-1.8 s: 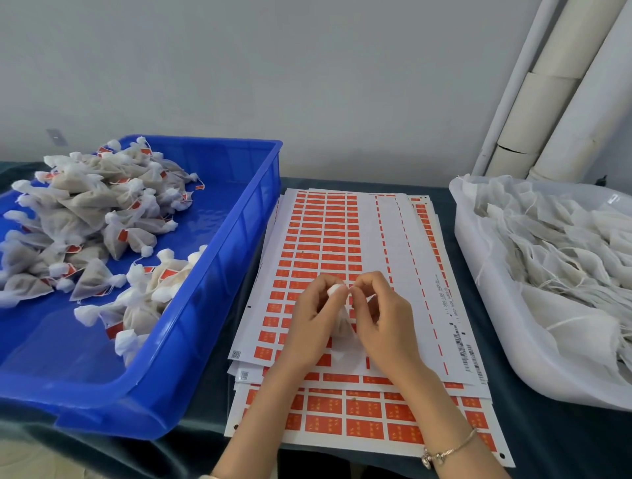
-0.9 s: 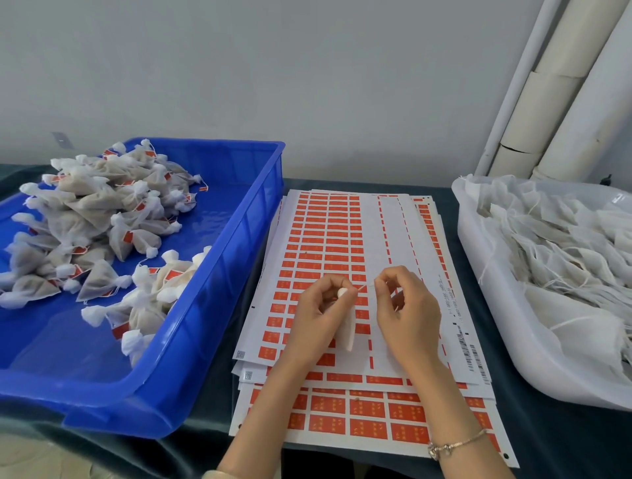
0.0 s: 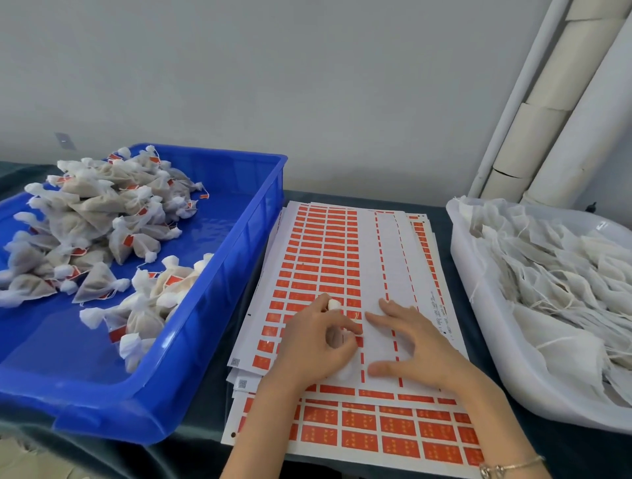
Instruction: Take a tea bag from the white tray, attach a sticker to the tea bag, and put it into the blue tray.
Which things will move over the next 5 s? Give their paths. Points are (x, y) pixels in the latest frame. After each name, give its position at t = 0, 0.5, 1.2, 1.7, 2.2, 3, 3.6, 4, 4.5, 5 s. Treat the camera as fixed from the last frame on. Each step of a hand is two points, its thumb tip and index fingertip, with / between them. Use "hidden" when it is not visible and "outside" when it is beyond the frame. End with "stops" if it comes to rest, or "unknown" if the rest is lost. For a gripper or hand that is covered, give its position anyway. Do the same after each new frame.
tied white tea bag: (336, 328) (332, 335) (337, 332) (335, 336) (338, 336) (344, 327) (325, 335) (328, 338) (331, 330) (331, 335)
left hand: (360, 331)/(364, 325) (369, 351)/(360, 326) (365, 340)/(364, 327) (372, 351)/(365, 326) (371, 345)/(371, 330) (368, 345)/(371, 334) (360, 344)/(359, 327) (364, 359)/(353, 329) (365, 346)/(360, 334) (360, 333)/(357, 331)
right hand: (365, 367)/(365, 309) (366, 365)/(364, 320) (366, 364)/(362, 318) (368, 362)/(362, 316) (367, 364)/(362, 318) (366, 365)/(363, 320) (371, 365)/(363, 323) (370, 365)/(361, 323) stops

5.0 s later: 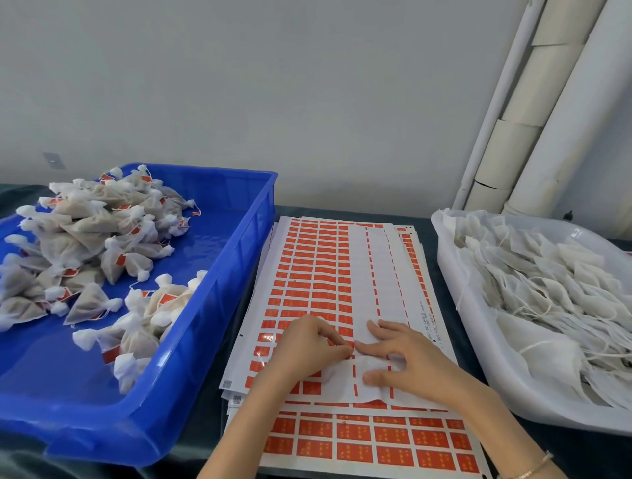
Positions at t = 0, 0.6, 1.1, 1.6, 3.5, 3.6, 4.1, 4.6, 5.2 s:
tied white tea bag: (325, 348) (325, 354) (292, 333) (297, 333) (320, 364) (318, 362) (318, 356) (317, 348) (311, 341)
red sticker: (349, 345) (347, 346) (319, 322) (336, 334) (372, 302) (376, 299) (383, 301) (388, 299) (389, 296)
left hand: (352, 344)/(350, 343) (351, 344)/(348, 343) (318, 311)/(318, 315) (329, 322)/(333, 331) (325, 317)/(335, 297) (322, 320)/(326, 297) (326, 321)/(331, 320) (331, 322)/(334, 321) (326, 323)/(329, 313)
right hand: (358, 373)/(351, 339) (358, 374)/(351, 339) (356, 374)/(350, 334) (342, 326)/(343, 306) (364, 297)/(329, 327) (372, 293)/(332, 319) (376, 293)/(332, 309) (382, 294)/(338, 308) (384, 294)/(341, 310)

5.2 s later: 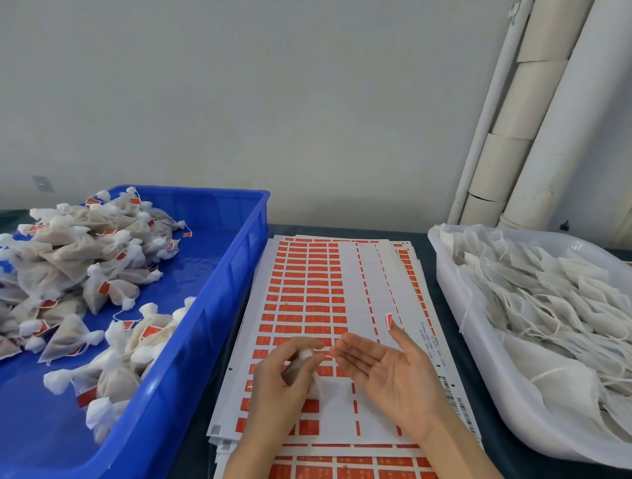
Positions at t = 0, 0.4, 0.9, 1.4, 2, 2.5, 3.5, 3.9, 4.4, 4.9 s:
tied white tea bag: (306, 373) (305, 373) (319, 386) (312, 381) (309, 379) (303, 376) (304, 376) (307, 378) (303, 389) (301, 391)
red sticker: (389, 321) (396, 319) (357, 350) (345, 361) (344, 360) (338, 360) (340, 361) (341, 364) (335, 363) (333, 363)
left hand: (323, 352)/(325, 342) (328, 358)/(329, 359) (348, 378)/(353, 370) (342, 373)/(345, 368) (338, 366)/(340, 362) (329, 363)/(332, 365) (331, 364)/(333, 368) (342, 367)/(343, 361) (329, 356)/(339, 360) (323, 352)/(326, 365)
right hand: (383, 320)/(338, 338) (391, 317)/(345, 332) (356, 341)/(361, 330) (340, 356)/(345, 341) (341, 357)/(345, 344) (362, 337)/(356, 327) (346, 346)/(343, 326) (342, 357)/(340, 355) (340, 364)/(338, 349) (337, 367)/(333, 353)

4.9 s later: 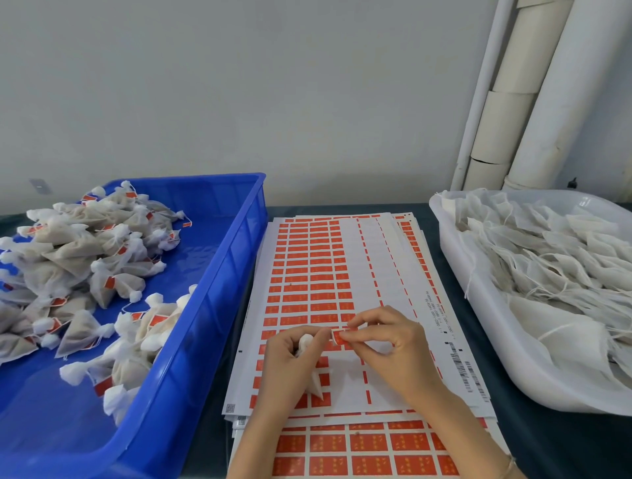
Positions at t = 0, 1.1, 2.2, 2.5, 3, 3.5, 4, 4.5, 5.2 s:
tied white tea bag: (310, 365) (319, 352) (148, 306) (110, 307) (142, 325) (143, 326) (142, 318) stops
flat white tea bag: (561, 337) (561, 337) (561, 337) (561, 337) (561, 337) (561, 337) (561, 337) (561, 337) (585, 343)
left hand: (328, 327)/(333, 339) (342, 340)/(343, 332) (146, 276)/(147, 272) (104, 284)/(106, 281) (132, 307)/(131, 298) (125, 310)/(134, 292) (328, 276)/(340, 253) (563, 306)/(572, 305) (588, 332)/(582, 310)
right hand: (344, 341)/(339, 328) (348, 332)/(346, 331) (128, 274)/(135, 261) (95, 277)/(98, 265) (128, 304)/(138, 292) (132, 308)/(135, 288) (317, 328)/(292, 311) (577, 328)/(566, 316) (580, 344)/(608, 356)

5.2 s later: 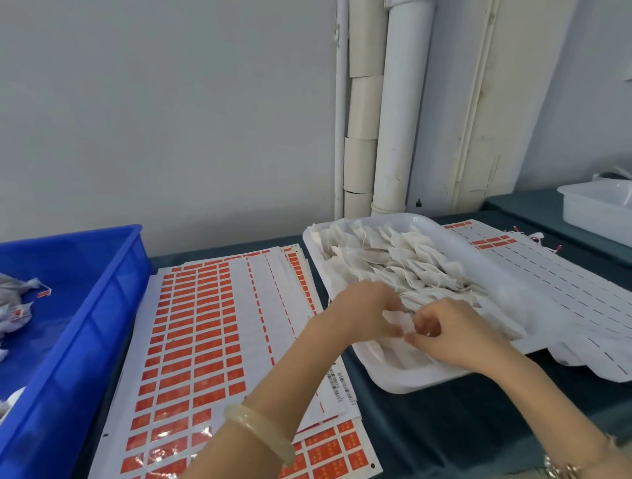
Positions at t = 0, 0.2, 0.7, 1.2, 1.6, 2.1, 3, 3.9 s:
white drawstring tea bag: hidden hidden hidden hidden (346, 283) (336, 273) (266, 309) (229, 402)
flat white tea bag: (403, 336) (398, 315) (393, 318) (395, 310) (387, 317) stops
left hand: (404, 327)/(402, 310) (401, 298)/(388, 301) (382, 297)/(381, 286) (363, 276)/(372, 275) (332, 272)/(343, 270) (313, 264)/(339, 265) (251, 279)/(256, 280) (237, 355)/(236, 350)
right hand: (402, 337)/(416, 342) (408, 303)/(409, 304) (399, 303)/(400, 303) (402, 285)/(402, 283) (355, 283)/(353, 277) (346, 267)/(346, 276) (278, 278)/(274, 265) (248, 358)/(241, 354)

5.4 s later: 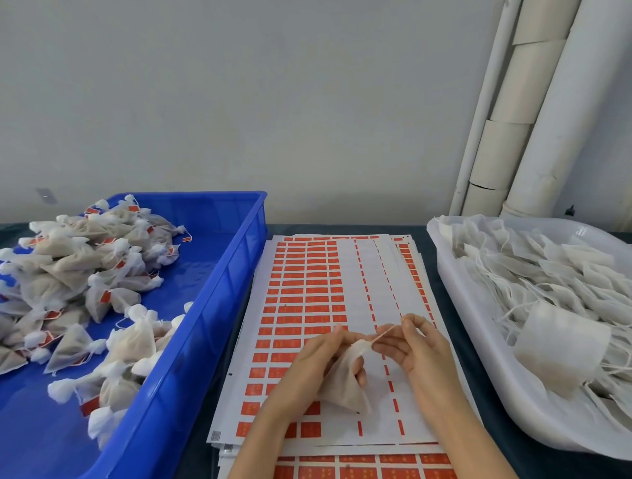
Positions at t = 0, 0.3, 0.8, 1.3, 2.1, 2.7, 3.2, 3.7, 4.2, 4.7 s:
white drawstring tea bag: (346, 380) (349, 375) (321, 332) (334, 332) (345, 344) (343, 353) (346, 357) (346, 356) (327, 367) (299, 368)
left hand: (346, 328)/(372, 344) (354, 341)/(372, 346) (318, 311)/(336, 313) (340, 342)/(344, 318) (339, 331)/(361, 334) (341, 330)/(350, 336) (351, 334)/(351, 332) (345, 334)/(342, 327) (345, 336)/(346, 348) (320, 355)/(336, 361)
right hand: (403, 316)/(392, 317) (415, 311)/(402, 311) (372, 334)/(374, 335) (350, 349)/(348, 350) (354, 339)/(352, 319) (359, 341)/(360, 340) (355, 351)/(354, 335) (361, 344)/(363, 338) (370, 337)/(371, 332) (361, 398)/(361, 335)

